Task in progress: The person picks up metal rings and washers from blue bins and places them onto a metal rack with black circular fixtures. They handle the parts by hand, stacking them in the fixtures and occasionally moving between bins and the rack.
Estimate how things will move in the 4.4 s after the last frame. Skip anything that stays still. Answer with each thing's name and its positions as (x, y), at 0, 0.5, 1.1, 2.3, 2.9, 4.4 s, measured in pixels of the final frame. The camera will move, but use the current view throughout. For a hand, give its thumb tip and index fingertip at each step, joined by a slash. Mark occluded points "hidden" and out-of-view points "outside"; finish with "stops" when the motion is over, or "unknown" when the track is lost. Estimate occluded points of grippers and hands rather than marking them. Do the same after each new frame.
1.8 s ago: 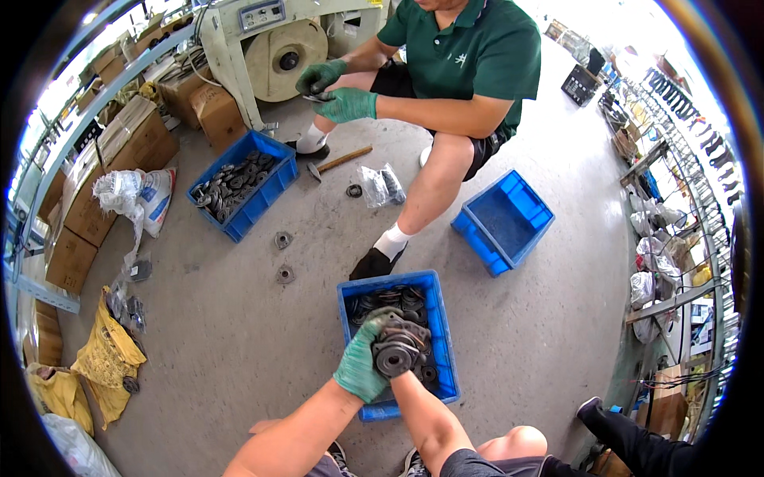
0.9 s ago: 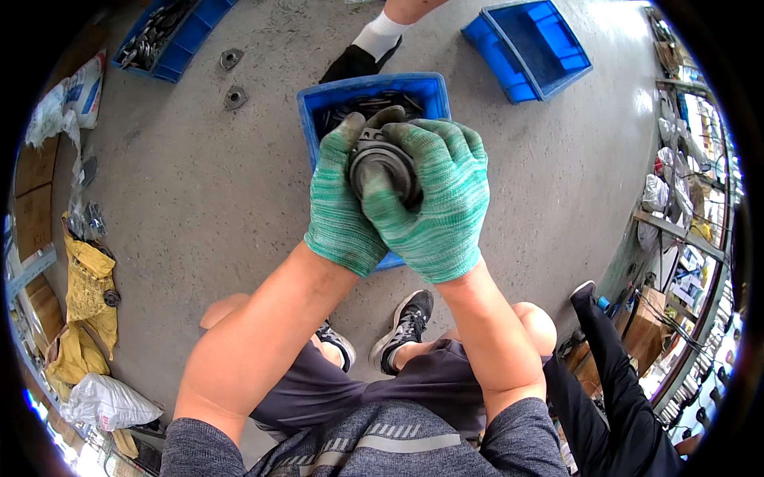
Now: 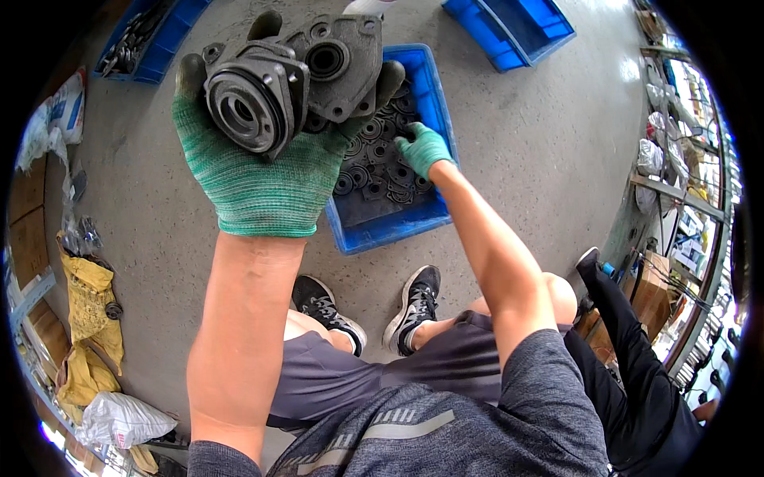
stack of grey metal flange plates: (292, 83) (258, 80) hidden (251, 96) (278, 93) (327, 72)
stack of dark metal flange plates: hidden hidden hidden (403, 186) (402, 194) (443, 170)
left hand: (183, 76)/(282, 16) (151, 77)/outside unknown
right hand: (397, 139)/(410, 124) (373, 133)/(392, 109) (408, 163)/(405, 159) (419, 195)/(404, 170) (412, 210)/(398, 182) (486, 159)/(435, 153)

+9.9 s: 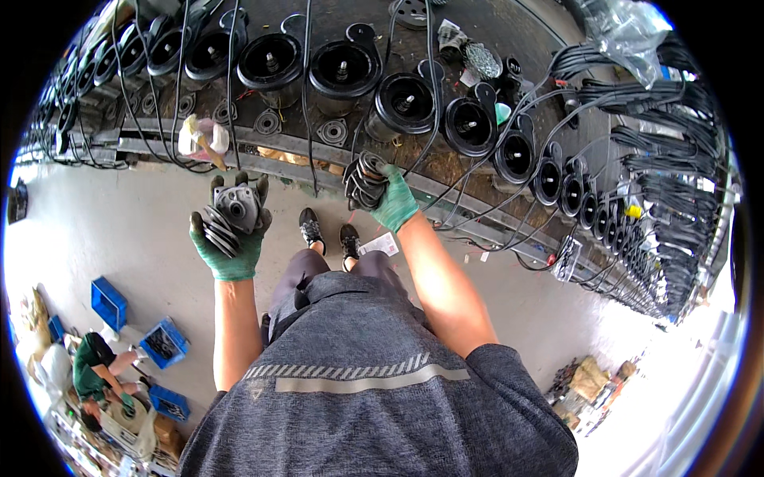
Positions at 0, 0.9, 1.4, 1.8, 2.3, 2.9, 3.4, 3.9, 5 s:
stack of grey metal flange plates: (233, 216) (234, 188) (242, 191) (265, 187) (263, 186) (243, 224) (216, 214) (232, 197) (246, 212)
stack of dark metal flange plates: (365, 181) (378, 189) (432, 227) (420, 235) (372, 207) (387, 166) (380, 156) (363, 177) (426, 208)
left hand: (190, 218)/(220, 176) (196, 175)/(233, 147) (206, 173)/(250, 151) (237, 168)/(268, 163) (242, 160)/(276, 150) (208, 216)/(245, 190) (193, 196)/(223, 172) (226, 164)/(261, 144) (204, 204)/(247, 170)
right hand: (381, 163)/(366, 162) (385, 170)/(383, 167) (449, 231)/(443, 203) (433, 230)/(427, 217) (380, 193)/(371, 183) (394, 146)/(404, 140) (391, 131)/(385, 136) (355, 168)/(370, 152) (450, 201)/(426, 186)

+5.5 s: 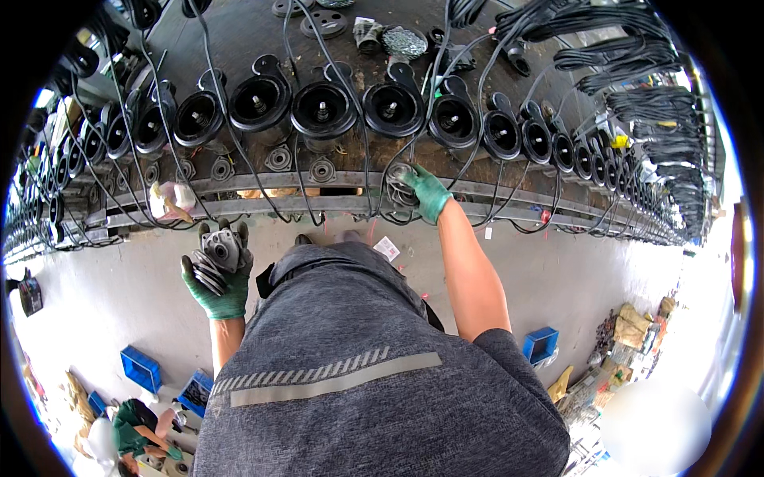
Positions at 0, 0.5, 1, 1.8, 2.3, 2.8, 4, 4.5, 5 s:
stack of grey metal flange plates: (217, 258) (226, 263) (234, 246) (210, 336) (227, 314) (244, 318) (243, 318) (242, 313) (269, 303)
stack of dark metal flange plates: (402, 186) (397, 181) (418, 175) hidden hidden (417, 188) (412, 171) (425, 191) (439, 187)
left hand: (182, 260)/(204, 222) (189, 266)/(211, 227) (200, 256)/(213, 221) (202, 354)/(188, 329) (209, 334)/(201, 305) (224, 335)/(222, 306) (218, 336)/(217, 297) (215, 331)/(217, 290) (247, 326)/(249, 285)
right hand: (398, 174)/(397, 166) (387, 171)/(386, 165) (404, 181)/(395, 164) (164, 322)/(153, 309) (216, 251)/(210, 243) (424, 172)/(402, 171) (405, 173)/(403, 153) (418, 189)/(420, 169) (443, 185)/(442, 170)

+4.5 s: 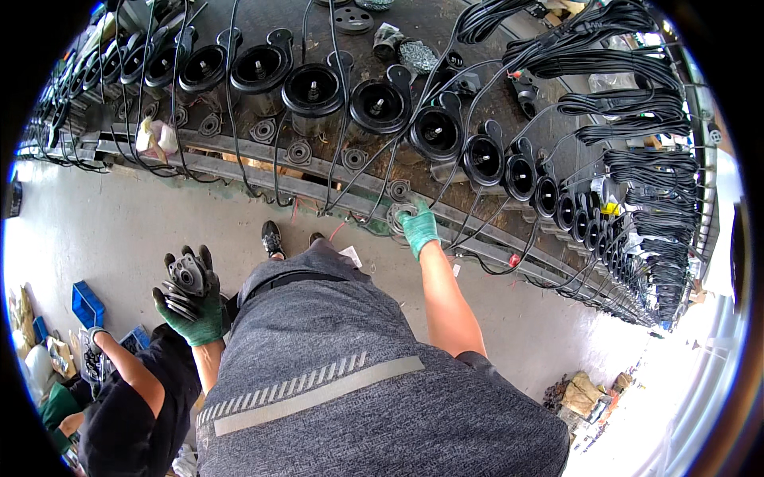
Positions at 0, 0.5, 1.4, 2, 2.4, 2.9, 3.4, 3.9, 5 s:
stack of grey metal flange plates: (185, 284) (213, 281) (212, 275) (248, 286) (271, 301) (302, 292) (323, 309) (332, 307) (447, 333)
stack of dark metal flange plates: (402, 217) (417, 217) (416, 260) (469, 222) (458, 239) (492, 263) (488, 237) (490, 250) hidden
left hand: (155, 293)/(168, 253) (185, 297)/(199, 257) (180, 271)/(206, 238) (211, 288)/(234, 249) (237, 304)/(259, 263) (263, 297)/(293, 256) (292, 315)/(309, 272) (302, 315)/(318, 271) (429, 335)/(428, 299)
right hand: (396, 213)/(404, 194) (422, 215)/(425, 200) (431, 265)/(433, 236) (465, 229)/(475, 218) (455, 233)/(459, 221) (500, 268)/(503, 244) (489, 236)/(494, 222) (491, 246)/(494, 234) (451, 355)/(462, 318)

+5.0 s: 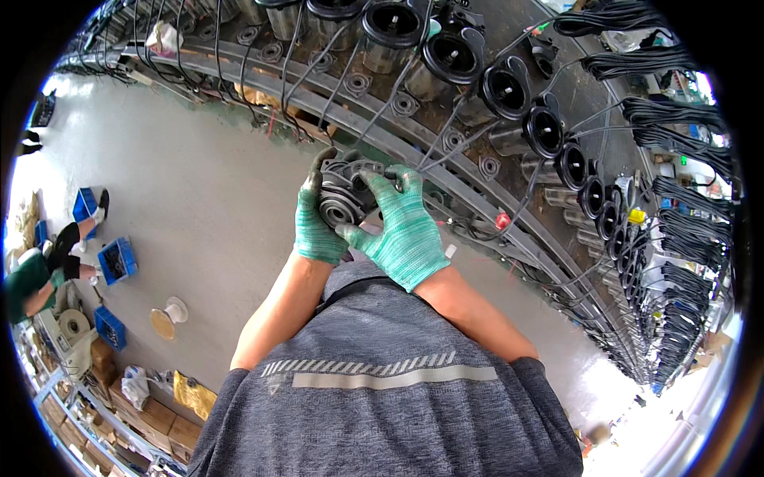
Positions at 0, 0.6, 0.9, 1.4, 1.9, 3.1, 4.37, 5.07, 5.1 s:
stack of grey metal flange plates: (346, 193) (415, 193) (436, 208) (436, 239) (435, 242) (536, 256) (543, 316) (590, 308) (583, 303)
small stack of metal flange plates: hidden (453, 239) (531, 240) (510, 195) (510, 205) hidden hidden hidden hidden
left hand: (310, 173)/(335, 148) (376, 187)/(402, 166) (418, 209)/(431, 187) (423, 244)/(430, 218) (422, 247)/(429, 222) (534, 245)/(530, 230) (552, 318)/(549, 299) (593, 309)/(592, 289) (596, 309)/(594, 290)
right hand: (347, 232)/(369, 175) (456, 249)/(452, 211) (543, 248)/(528, 225) (510, 199)/(513, 184) (511, 210)/(511, 194) (548, 257)/(538, 240) (543, 316)/(544, 300) (583, 291)/(576, 279) (585, 295)/(579, 282)

